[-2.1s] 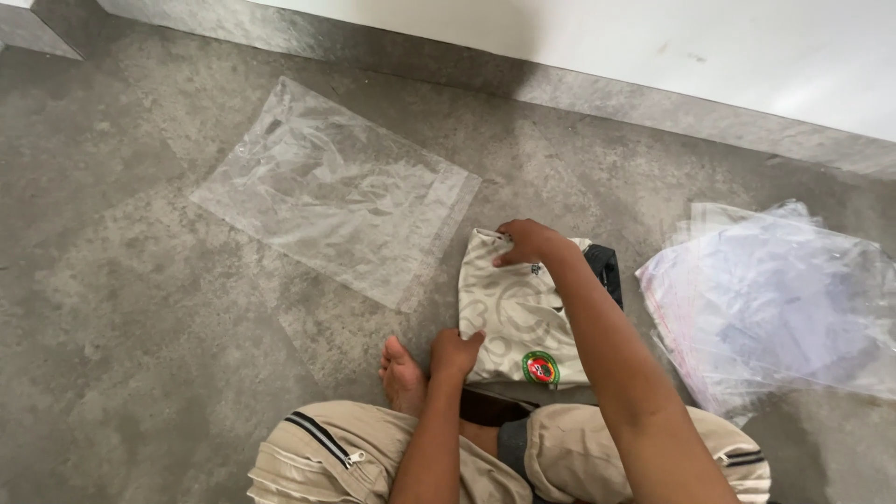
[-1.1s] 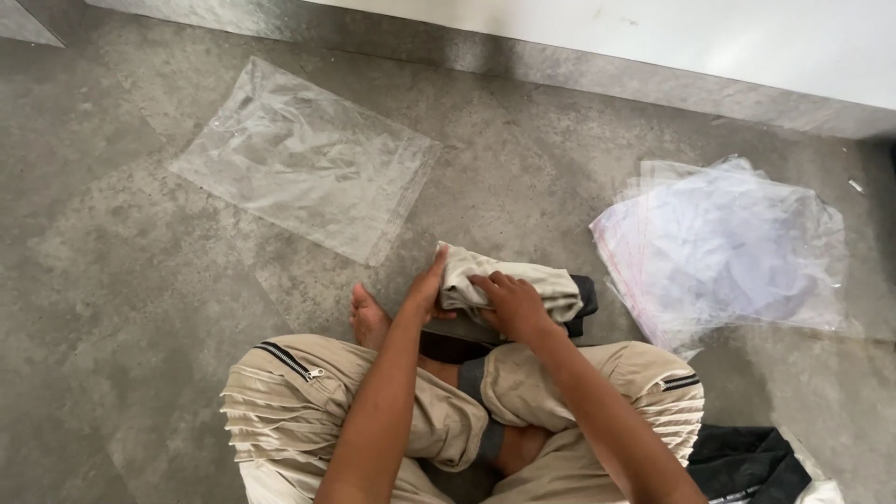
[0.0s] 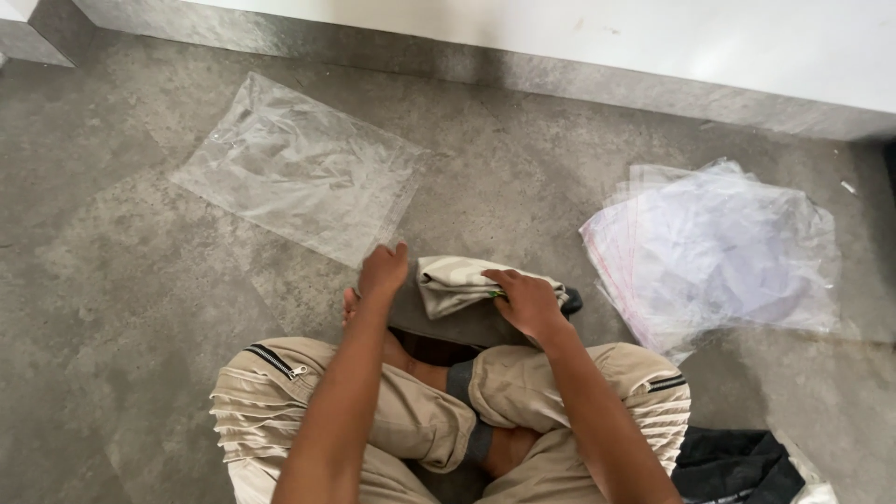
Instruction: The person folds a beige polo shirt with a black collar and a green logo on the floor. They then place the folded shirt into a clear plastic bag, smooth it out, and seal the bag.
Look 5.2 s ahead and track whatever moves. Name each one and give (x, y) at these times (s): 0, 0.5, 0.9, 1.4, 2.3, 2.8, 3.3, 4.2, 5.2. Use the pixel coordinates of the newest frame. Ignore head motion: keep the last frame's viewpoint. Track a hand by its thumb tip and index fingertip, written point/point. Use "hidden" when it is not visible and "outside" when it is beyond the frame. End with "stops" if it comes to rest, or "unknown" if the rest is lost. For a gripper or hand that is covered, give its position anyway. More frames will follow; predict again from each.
beige polo shirt with black collar: (490, 287) (504, 279) (508, 271) (512, 265) (515, 260) (505, 265) (508, 262) (480, 275) (473, 281)
clear plastic bag: (301, 169) (308, 174) (321, 195) (334, 204) (374, 195) (417, 189) (426, 203) (421, 223) (422, 239)
left hand: (407, 246)/(398, 258) (392, 261)/(381, 240) (397, 268)/(391, 263) (411, 273)/(401, 265) (433, 249)/(434, 250) (444, 247)/(448, 245) (476, 267)/(476, 267) (478, 271)/(482, 273) (412, 250)/(413, 252)
right hand: (498, 301)/(485, 271) (510, 287)/(505, 263) (519, 278)/(513, 254) (524, 275)/(521, 250) (526, 268)/(525, 243) (513, 272)/(506, 248) (513, 267)/(514, 246) (474, 289)/(492, 287) (489, 299)/(487, 272)

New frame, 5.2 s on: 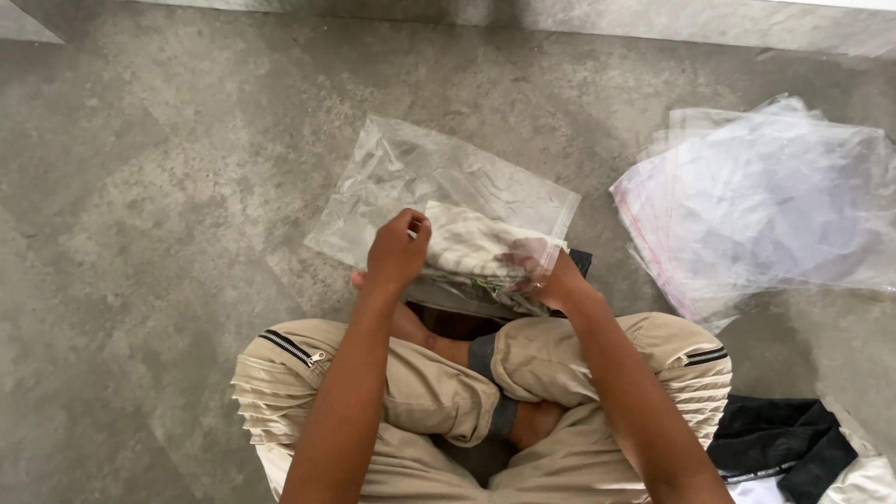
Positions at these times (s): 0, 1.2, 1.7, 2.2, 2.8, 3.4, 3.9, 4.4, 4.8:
beige polo shirt with black collar: (493, 258) (494, 255) (494, 255) (496, 256) (496, 252) (501, 248) (501, 235) (509, 229) (495, 229)
left hand: (426, 228)/(428, 229) (437, 234)/(436, 235) (449, 241)/(442, 236) (442, 233)/(437, 216) (449, 220)/(446, 221) (449, 216)/(446, 216) (447, 222)/(446, 220) (444, 226)/(438, 208) (385, 214)/(343, 213)
right hand: (511, 276)/(509, 247) (570, 200)/(547, 206) (527, 235)/(546, 195) (533, 238)/(538, 222) (536, 224)/(549, 215) (556, 250)/(570, 258) (477, 240)/(483, 220) (461, 251)/(462, 215) (472, 285)/(462, 229)

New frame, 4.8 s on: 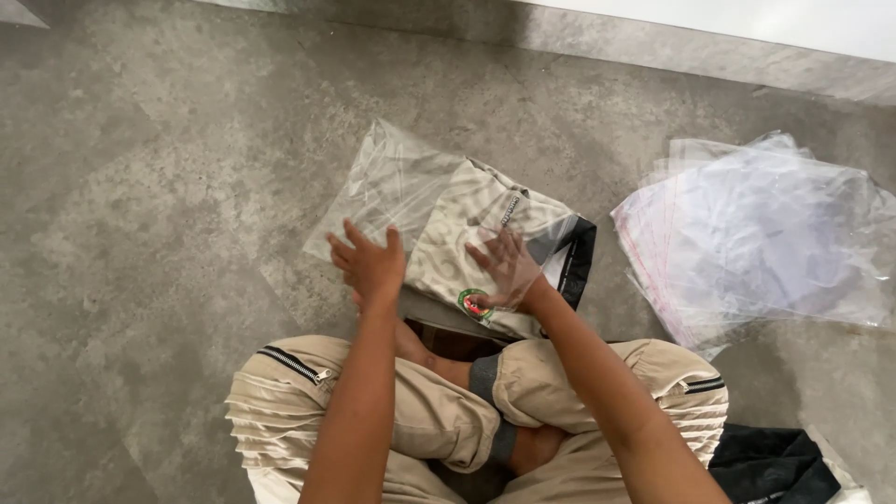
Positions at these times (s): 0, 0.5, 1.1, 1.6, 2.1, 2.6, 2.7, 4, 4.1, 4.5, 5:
beige polo shirt with black collar: (498, 248) (491, 250) (497, 250) (499, 252) (490, 236) (472, 229) stops
clear plastic bag: (437, 224) (427, 230) (432, 230) (436, 229) (440, 203) (436, 190) (432, 182) (437, 182) stops
left hand: (390, 229)/(345, 225) (397, 234)/(355, 231) (407, 247)/(371, 232) (428, 265)/(409, 288) (436, 254)/(398, 239) (421, 242)/(408, 240) (420, 239)/(401, 238) (419, 262)/(416, 262) (413, 261)/(416, 260) stops
right hand: (472, 302)/(465, 246) (466, 309)/(456, 254) (490, 254)/(509, 214) (567, 244)/(600, 232) (567, 224)/(577, 236) (543, 250)/(540, 249) (546, 242)/(527, 246) (470, 276)/(470, 265) (466, 273)/(468, 257) (460, 272)/(464, 268) (455, 276)/(458, 264)

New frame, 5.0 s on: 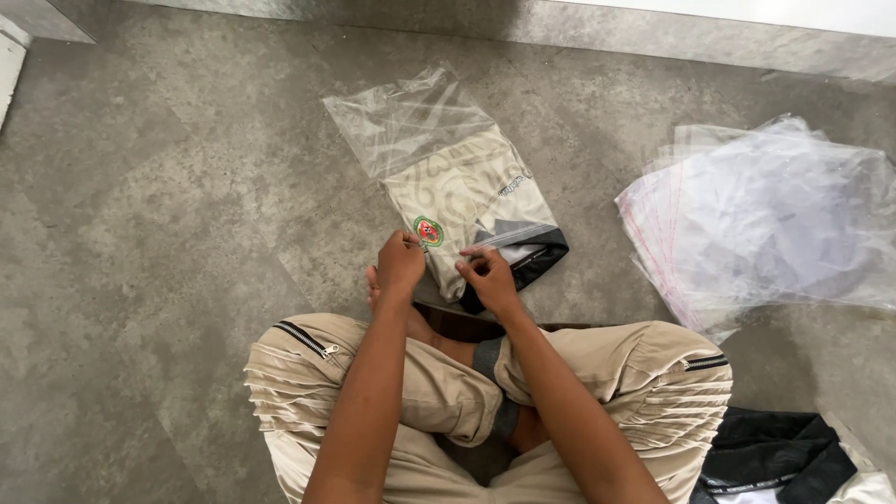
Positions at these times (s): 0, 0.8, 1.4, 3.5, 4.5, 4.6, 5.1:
beige polo shirt with black collar: (472, 213) (472, 213) (472, 213) (427, 174) (402, 140) stops
clear plastic bag: (441, 174) (443, 176) (443, 176) (421, 161) (412, 156) (412, 154) (422, 161)
left hand: (411, 250)/(421, 247) (414, 249)/(423, 247) (425, 245)/(420, 242) (495, 244)/(494, 238) (499, 227)/(501, 223) (499, 225)/(499, 218) (411, 207)/(379, 198)
right hand: (458, 262)/(462, 252) (445, 266)/(450, 258) (450, 272)/(453, 262) (426, 229)/(429, 191) (398, 182)/(407, 149) (399, 181)/(408, 148) (452, 267)/(455, 238)

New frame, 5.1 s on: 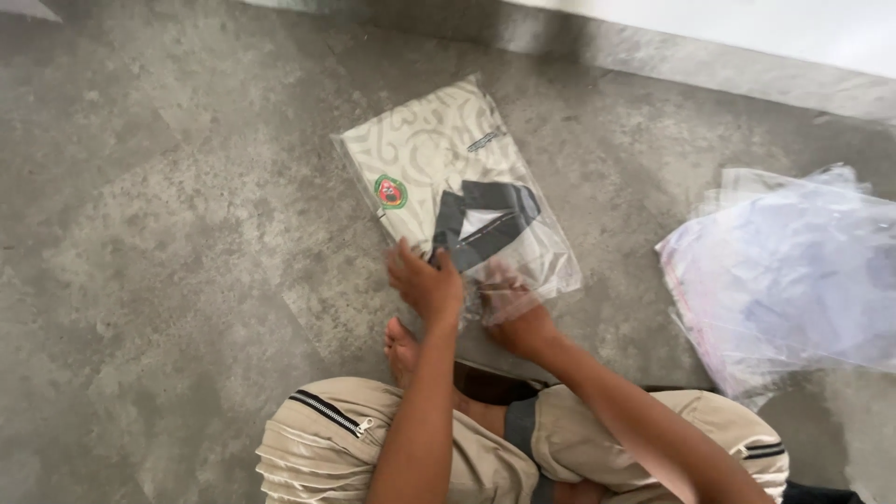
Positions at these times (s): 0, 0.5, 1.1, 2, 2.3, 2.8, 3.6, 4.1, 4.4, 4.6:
beige polo shirt with black collar: (438, 174) (442, 183) (472, 214) (475, 218) (476, 219) (486, 238) (494, 271) (490, 274) (556, 244) (544, 230)
clear plastic bag: (455, 199) (452, 208) (482, 239) (483, 245) (479, 242) (489, 260) (494, 288) (492, 291) (550, 265) (537, 258)
left hand: (441, 253)/(404, 239) (425, 278)/(408, 273) (459, 313)/(447, 272) (479, 323)/(469, 296) (487, 324)/(466, 293) (496, 326)/(469, 301) (559, 281)/(504, 263) (535, 279)/(515, 260) (543, 248)/(531, 243) (499, 275)/(506, 248)
right hand: (479, 317)/(485, 284) (569, 269)/(572, 256) (595, 300)/(596, 298) (565, 300)/(574, 284) (557, 302)/(565, 278) (549, 292)/(570, 277) (528, 330)/(531, 297) (560, 298)/(545, 289) (599, 281)/(555, 277) (609, 279)/(582, 270)

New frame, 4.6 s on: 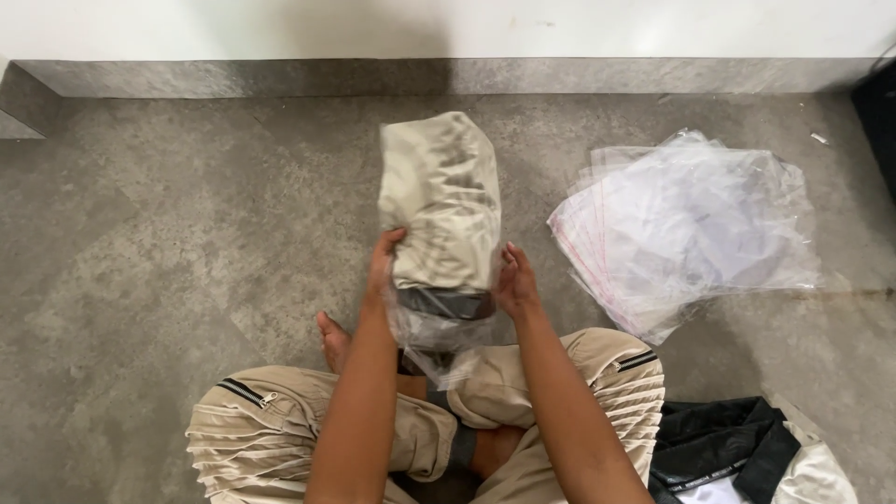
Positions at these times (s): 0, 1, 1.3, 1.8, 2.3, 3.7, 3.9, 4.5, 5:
beige polo shirt with black collar: (441, 214) (438, 249) (437, 246) stops
clear plastic bag: (441, 238) (439, 268) (438, 264) (442, 259) (438, 260) (438, 252) stops
left hand: (404, 253)/(415, 236) (394, 286)/(363, 281) (398, 294)/(394, 307) (391, 282)/(394, 294) (426, 298)/(413, 311) (434, 294)/(414, 270) (384, 300)/(387, 274) (421, 296)/(409, 273) (444, 298)/(421, 271)
right hand: (504, 243)/(489, 245) (508, 288)/(523, 282) (467, 299)/(478, 265) (430, 353)/(436, 323) (449, 303)/(453, 299) (438, 362)/(441, 344) (434, 358)/(438, 315) (447, 318)/(471, 293) (437, 309)/(457, 286)

